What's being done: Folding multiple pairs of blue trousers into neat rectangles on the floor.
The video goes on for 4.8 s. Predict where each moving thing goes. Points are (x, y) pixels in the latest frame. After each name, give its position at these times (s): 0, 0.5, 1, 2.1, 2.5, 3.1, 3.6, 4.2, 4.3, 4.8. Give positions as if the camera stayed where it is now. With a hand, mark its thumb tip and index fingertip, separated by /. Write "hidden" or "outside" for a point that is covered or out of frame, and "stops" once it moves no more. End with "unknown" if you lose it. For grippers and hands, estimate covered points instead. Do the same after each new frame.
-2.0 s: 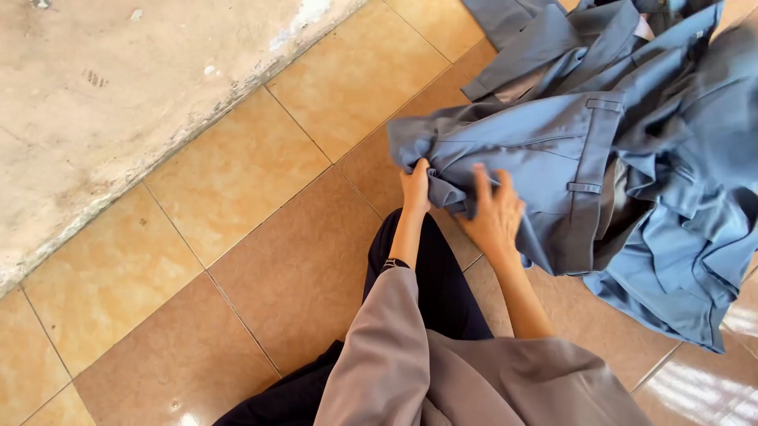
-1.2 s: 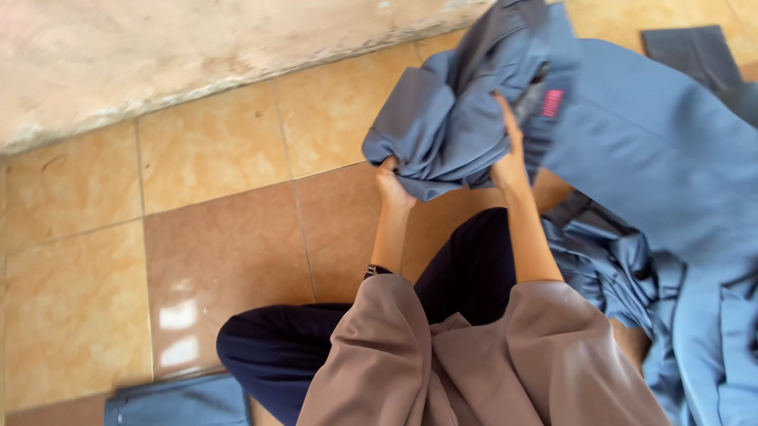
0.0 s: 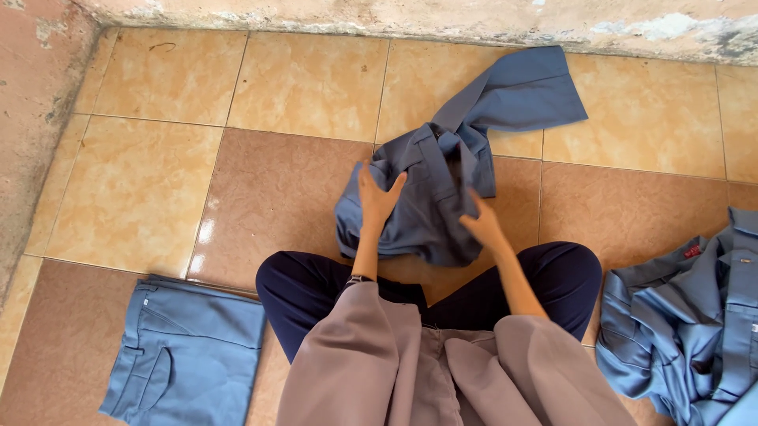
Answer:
blue trousers: (426, 195) (422, 203) (420, 212) (393, 202) (393, 214) (384, 214) (378, 219) (380, 221) (384, 215) (423, 116)
left hand: (405, 171)/(364, 160) (406, 194)/(407, 199) (361, 206)/(354, 190) (426, 233)/(379, 146) (375, 222)/(386, 212) (292, 221)/(315, 227) (198, 223)/(218, 244) (224, 204)/(240, 229) (221, 193)/(227, 211) (242, 148)/(244, 150)
right hand: (461, 221)/(468, 189) (446, 202)/(485, 183) (474, 203)/(481, 200) (435, 205)/(415, 181) (400, 229)/(406, 209) (414, 221)/(427, 215) (435, 232)/(430, 233) (406, 215)/(411, 214) (442, 174)/(446, 175) (560, 184)/(564, 183)

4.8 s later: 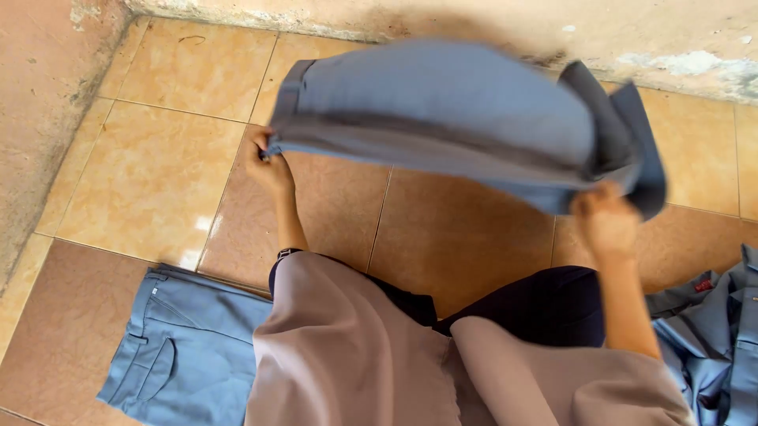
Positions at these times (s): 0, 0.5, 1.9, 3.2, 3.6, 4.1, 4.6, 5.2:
blue trousers: (450, 124) (450, 170) (405, 180) (397, 180) (394, 179) (394, 178) (401, 96) (395, 168)
left hand: (272, 144)/(273, 146) (428, 242)/(424, 207) (407, 239)/(414, 215) (373, 229)/(371, 204) (372, 230)/(372, 205) (373, 235)/(371, 204) (322, 107)/(315, 78) (374, 216)/(383, 200)
right hand: (583, 200)/(587, 200) (515, 236)/(512, 222) (513, 222)/(555, 210) (566, 206)/(618, 203) (537, 245)/(547, 203) (557, 216)/(557, 210) (641, 67)/(641, 60) (555, 223)/(557, 218)

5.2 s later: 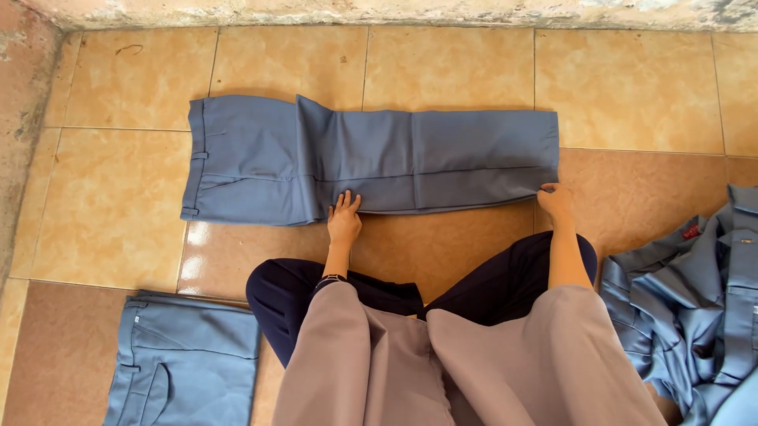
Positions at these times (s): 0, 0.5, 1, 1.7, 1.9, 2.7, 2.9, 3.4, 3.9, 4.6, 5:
blue trousers: (367, 160) (369, 165) (376, 168) (367, 174) (359, 172) (344, 169) (344, 170) (391, 178) (373, 178) (391, 174) (409, 181)
left hand: (352, 214)/(359, 196) (332, 218)/(339, 212) (364, 221)/(368, 217) (441, 194)/(440, 199) (449, 183)/(445, 190) (379, 197)/(374, 188) (390, 204)/(375, 188) (439, 216)/(431, 195) (366, 203)/(371, 185) (393, 214)/(386, 191) (446, 223)/(439, 204)
right hand: (540, 194)/(542, 188) (547, 186)/(555, 189) (567, 175)/(571, 188) (486, 183)/(489, 172) (451, 205)/(449, 192) (475, 195)/(493, 187) (475, 195)/(487, 187) (532, 188)/(548, 188) (492, 193)/(497, 171) (527, 166)/(530, 159) (521, 170)/(529, 155)

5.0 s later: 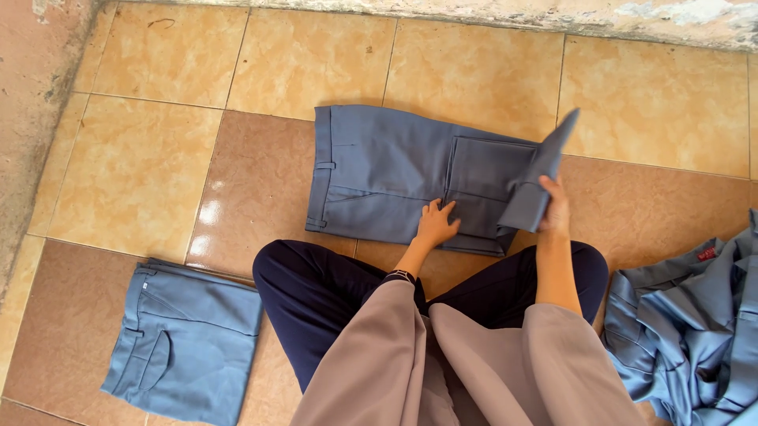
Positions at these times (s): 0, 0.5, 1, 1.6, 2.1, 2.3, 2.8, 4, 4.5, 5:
blue trousers: (426, 178) (418, 179) (401, 179) (444, 185) (432, 188) (428, 191) (456, 185) (441, 181) stops
left hand: (459, 223)/(453, 203) (450, 197)/(446, 184) (375, 195)/(364, 186) (425, 210)/(418, 195) (366, 197)/(360, 186) (368, 214)/(354, 207) (369, 214)/(366, 203) (415, 209)/(408, 184) (419, 205)/(404, 182) (379, 188)/(361, 192)
right hand: (542, 176)/(551, 162) (466, 211)/(473, 202) (467, 203)/(483, 197) (523, 198)/(530, 192) (497, 192)/(511, 191) (482, 201)/(502, 193) (501, 167)/(520, 157) (425, 221)/(435, 197) (465, 195)/(490, 178) (487, 201)/(508, 199)

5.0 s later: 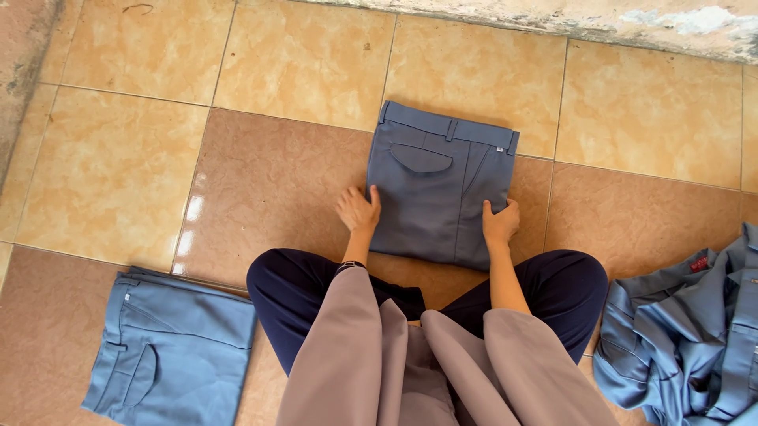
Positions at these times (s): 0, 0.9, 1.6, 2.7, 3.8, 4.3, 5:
blue trousers: (439, 187) (412, 190) (188, 334) (196, 351) (198, 332) stops
left hand: (376, 187)/(358, 191) (371, 184)/(375, 196) (165, 381)/(179, 386) (215, 361)/(191, 369) (216, 285)/(189, 283) (323, 189)/(301, 177) (536, 194)/(526, 171)
right hand: (485, 201)/(507, 200) (449, 168)/(455, 162) (205, 294)/(214, 283) (230, 354)/(217, 336) (231, 286)/(213, 262) (340, 207)/(333, 176) (540, 204)/(570, 177)

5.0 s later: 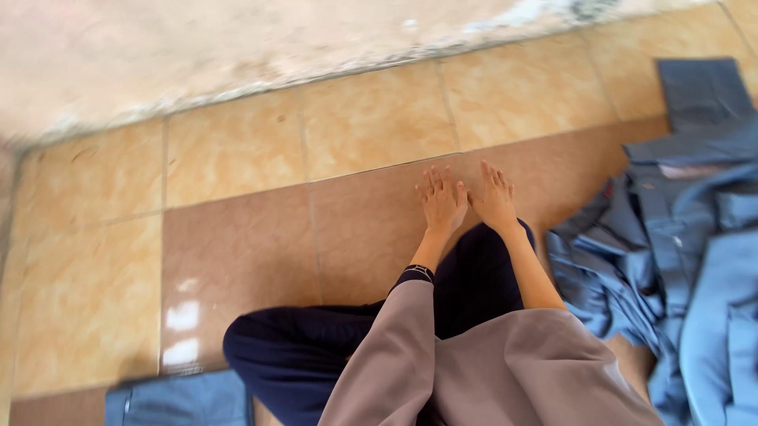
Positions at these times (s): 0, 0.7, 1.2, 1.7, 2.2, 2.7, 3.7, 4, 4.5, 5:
blue trousers: hidden (641, 238) (626, 242) (634, 242) (650, 237) (626, 205) (394, 158) (367, 184) (372, 182) (375, 181)
left hand: (461, 185)/(447, 170) (588, 249)/(582, 233) (573, 238)/(573, 235) (572, 235)/(575, 233) (562, 242)/(556, 264) (558, 198)/(552, 184) (322, 195)/(308, 185) (321, 206)/(306, 205) (400, 256)/(397, 248) (335, 234)/(319, 229)
right hand: (468, 192)/(483, 162) (621, 255)/(679, 258) (649, 249)/(667, 266) (672, 256)/(673, 261) (553, 259)/(550, 265) (684, 270)/(639, 261) (401, 132)/(401, 118) (356, 168)/(367, 160) (383, 241)/(386, 200) (429, 188)/(409, 147)

